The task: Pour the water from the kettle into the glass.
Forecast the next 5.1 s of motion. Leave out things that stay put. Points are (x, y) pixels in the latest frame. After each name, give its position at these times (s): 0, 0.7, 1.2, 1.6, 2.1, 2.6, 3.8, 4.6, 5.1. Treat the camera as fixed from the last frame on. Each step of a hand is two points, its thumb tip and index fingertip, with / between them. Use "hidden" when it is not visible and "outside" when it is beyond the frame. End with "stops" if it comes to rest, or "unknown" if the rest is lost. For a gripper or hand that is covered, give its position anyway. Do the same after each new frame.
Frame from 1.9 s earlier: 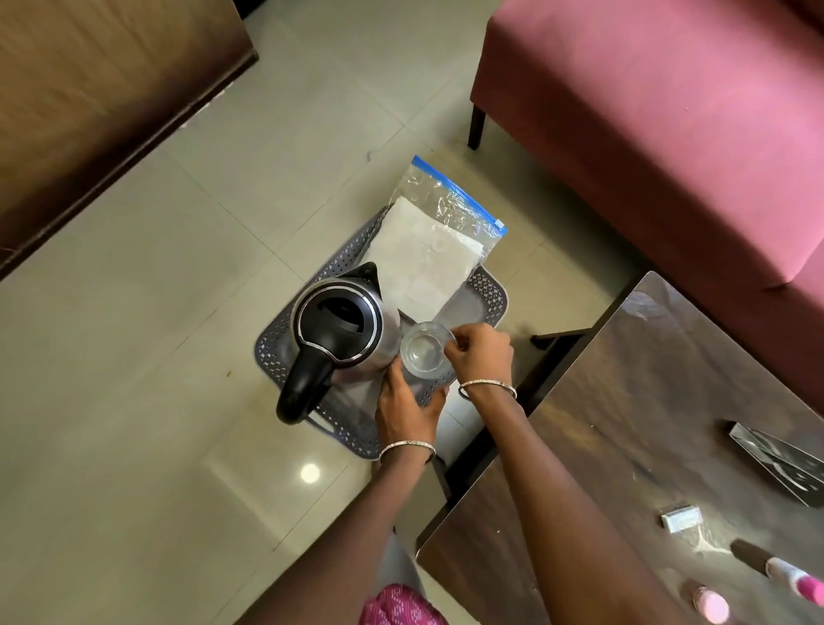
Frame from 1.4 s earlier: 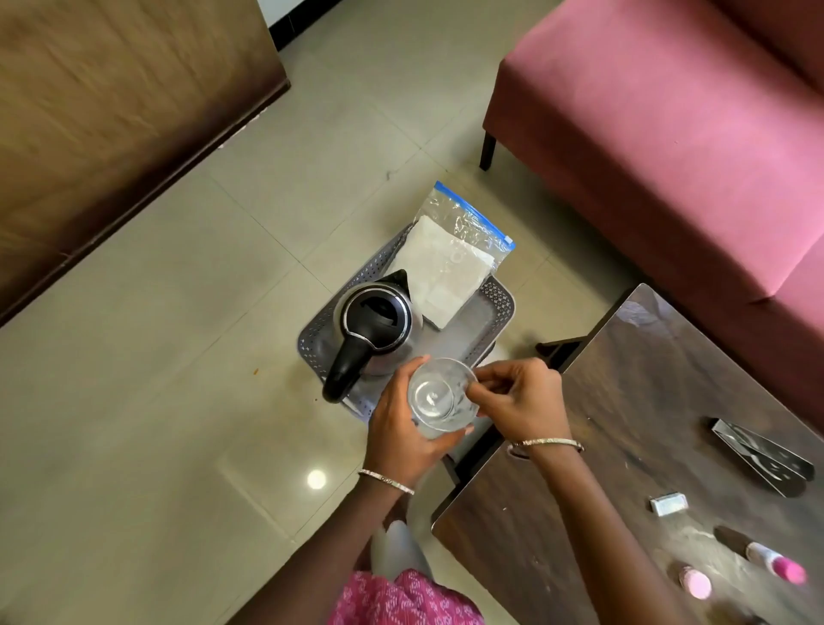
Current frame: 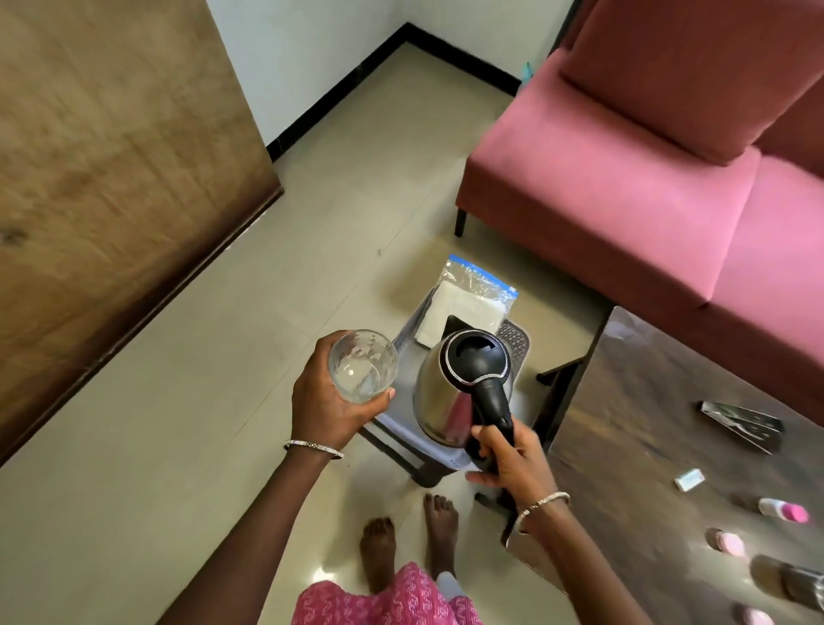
clear drinking glass: (362, 366) (446, 364) (466, 369) (475, 374) (470, 385) (464, 388) (464, 392) (469, 384) (463, 383)
steel kettle with black handle: (461, 384) (592, 416) (632, 425) (656, 425) (656, 426) (667, 435) (684, 454) stops
left hand: (395, 394)/(355, 338) (480, 409)/(441, 328) (497, 408)/(458, 325) (503, 415)/(468, 333) (498, 426)/(465, 343) (495, 428)/(457, 348) (493, 432)/(457, 356) (501, 426)/(466, 351) (493, 424)/(458, 351)
right hand: (476, 435)/(475, 437) (675, 453)/(682, 443) (693, 438)/(706, 421) (684, 420)/(714, 394) (664, 418)/(714, 397) (661, 425)/(725, 399) (653, 448)/(728, 407) (653, 441)/(723, 395) (641, 435)/(718, 394)

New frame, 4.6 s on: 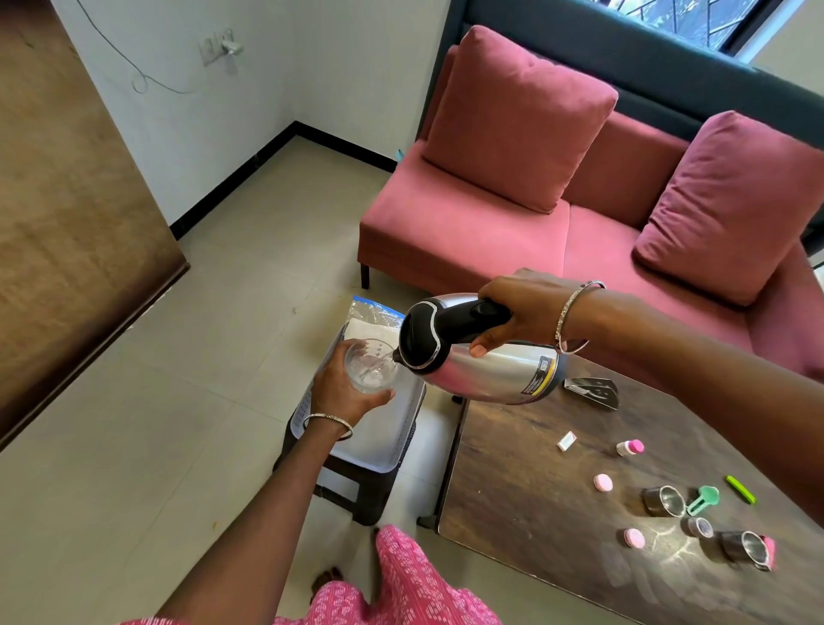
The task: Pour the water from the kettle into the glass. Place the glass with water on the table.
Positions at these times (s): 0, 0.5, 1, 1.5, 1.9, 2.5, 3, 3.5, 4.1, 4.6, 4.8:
clear drinking glass: (369, 366) (366, 367) (360, 370) (356, 370) (351, 365) (304, 371) (295, 372) (296, 375) (318, 380) (527, 436) (621, 466)
steel kettle with black handle: (478, 348) (475, 347) (466, 346) (461, 352) (448, 362) (389, 387) (349, 384) (349, 394) stops
left hand: (398, 394)/(365, 345) (393, 394)/(360, 347) (386, 395)/(350, 350) (382, 397)/(347, 350) (378, 392)/(344, 343) (332, 394)/(300, 353) (323, 389)/(291, 355) (324, 391)/(293, 356) (349, 405)/(314, 360) (558, 474)/(530, 412) (669, 512)/(631, 444)
right hand: (465, 353)/(496, 322) (460, 353)/(491, 320) (450, 355)/(477, 322) (447, 357)/(475, 329) (449, 358)/(479, 342) (397, 386)/(409, 388) (358, 388)/(368, 388) (349, 413)/(361, 419) (374, 414)/(382, 418) (561, 463)/(548, 417) (649, 505)/(642, 451)

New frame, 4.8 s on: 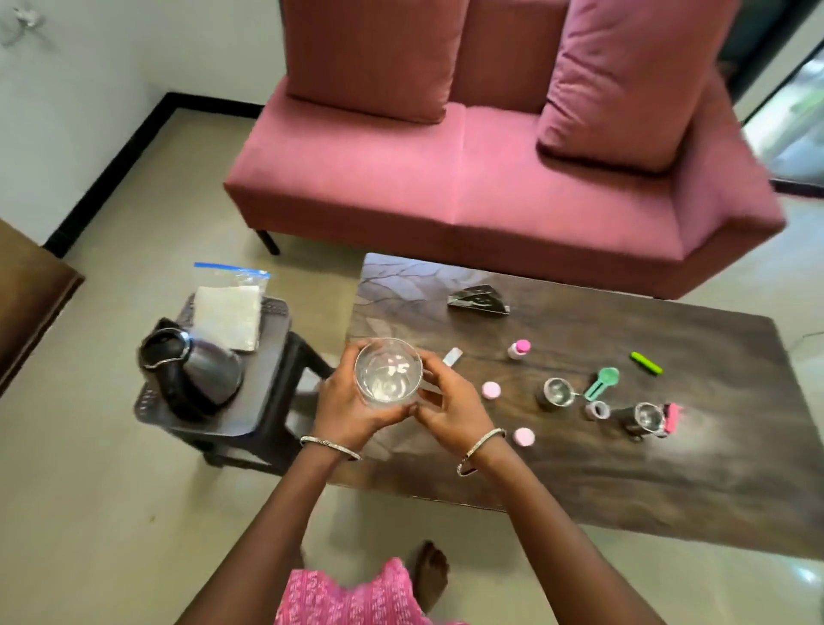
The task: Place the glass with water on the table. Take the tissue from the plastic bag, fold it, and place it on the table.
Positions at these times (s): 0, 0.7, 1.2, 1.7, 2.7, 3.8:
clear drinking glass: (388, 372) (607, 346) (591, 305) (563, 300) (559, 308) (559, 308)
left hand: (420, 410)/(384, 347) (630, 380)/(607, 316) (594, 319)/(582, 289) (565, 313)/(555, 287) (539, 315)/(535, 302) (233, 312)/(235, 306)
right hand: (414, 407)/(407, 352) (592, 373)/(615, 339) (578, 319)/(597, 300) (555, 313)/(570, 295) (583, 326)/(591, 306) (304, 303)/(299, 302)

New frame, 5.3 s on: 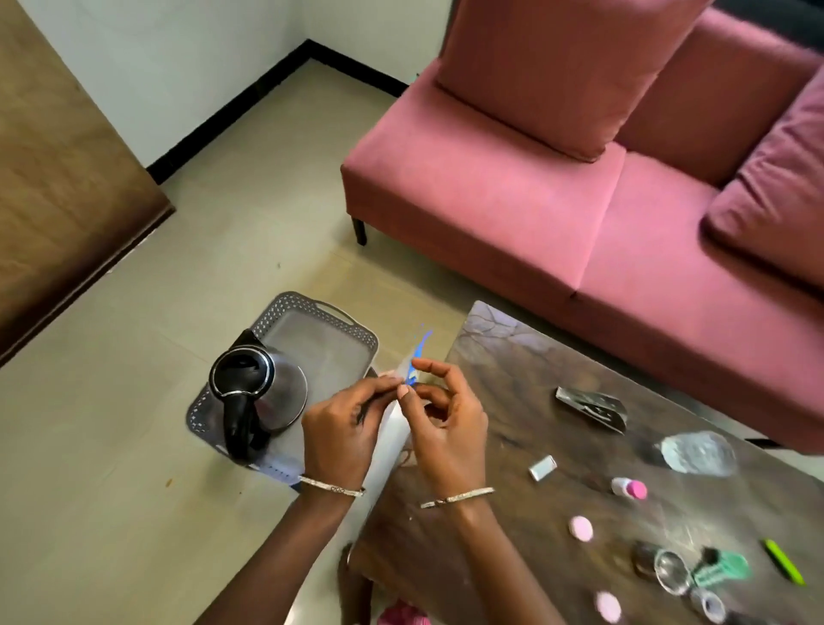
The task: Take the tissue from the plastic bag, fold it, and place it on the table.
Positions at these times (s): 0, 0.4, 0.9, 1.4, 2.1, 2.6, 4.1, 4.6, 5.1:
zip bag of tissues with blue seal: (398, 406) (473, 482) (610, 609) (715, 553) outside outside (737, 534) (789, 539) outside
left hand: (391, 389)/(394, 376) (481, 469)/(484, 451) (663, 543)/(679, 559) (697, 423)/(713, 438) outside (755, 523)/(744, 523) (585, 438)/(589, 438) (610, 429)/(616, 413) (609, 425)/(616, 408)
right hand: (404, 387)/(413, 367) (488, 479)/(492, 456) (667, 571)/(672, 547) outside outside (809, 587)/outside (765, 537)/(757, 476) (777, 493)/(783, 474) (806, 499)/(791, 492)

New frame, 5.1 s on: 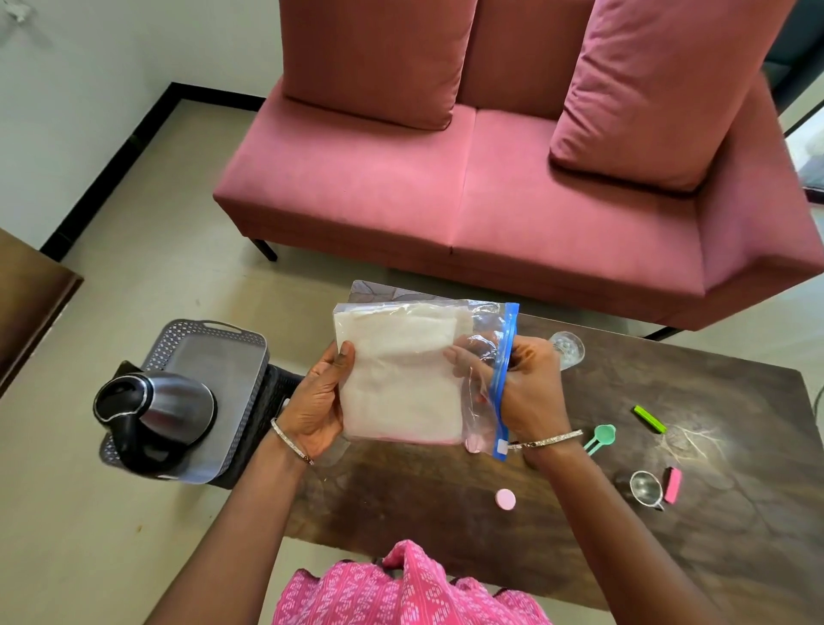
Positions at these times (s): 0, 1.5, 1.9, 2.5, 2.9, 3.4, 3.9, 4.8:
zip bag of tissues with blue seal: (418, 374) (406, 366) (390, 439) (389, 451) stops
white tissue: hidden (556, 371) (506, 393) (463, 393) (457, 405) (454, 384) (471, 376) (477, 333)
left hand: (352, 344)/(372, 330) (350, 369)/(358, 366) (347, 446)/(352, 446) (352, 464)/(322, 466) (430, 383)/(417, 365) (431, 358)/(400, 318) (431, 362)/(427, 347) (453, 325)/(443, 325)
right hand: (450, 350)/(456, 350) (578, 354)/(566, 343) (520, 390)/(512, 377) (479, 401)/(471, 388) (479, 405)/(471, 378) (486, 405)/(506, 359) (504, 377)/(501, 367) (505, 335)/(507, 337)

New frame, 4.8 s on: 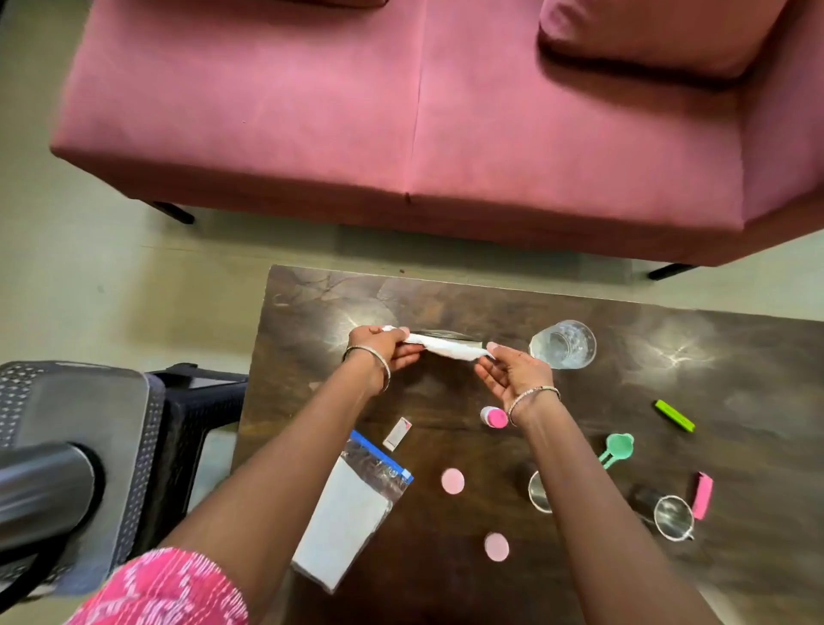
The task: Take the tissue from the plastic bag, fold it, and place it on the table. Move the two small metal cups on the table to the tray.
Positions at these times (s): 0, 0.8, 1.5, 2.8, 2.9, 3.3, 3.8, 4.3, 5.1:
small metal cup: (539, 491) (539, 491) (539, 491) (550, 487) (550, 486) (556, 509) (430, 606) outside outside
small metal cup: (669, 515) (669, 515) (669, 515) (666, 516) (665, 513) (666, 523) (577, 601) outside (33, 438)
left hand: (408, 337)/(396, 333) (394, 337)/(383, 333) (364, 410)/(367, 405) (561, 514)/(546, 467) (559, 514)/(548, 467) (567, 540)/(560, 485) outside/(414, 581) outside outside
right hand: (486, 347)/(488, 349) (473, 344)/(482, 339) (500, 435)/(499, 432) (647, 542)/(674, 491) (646, 535)/(669, 489) (639, 538)/(676, 506) outside/(580, 569) outside (57, 450)/(24, 414)

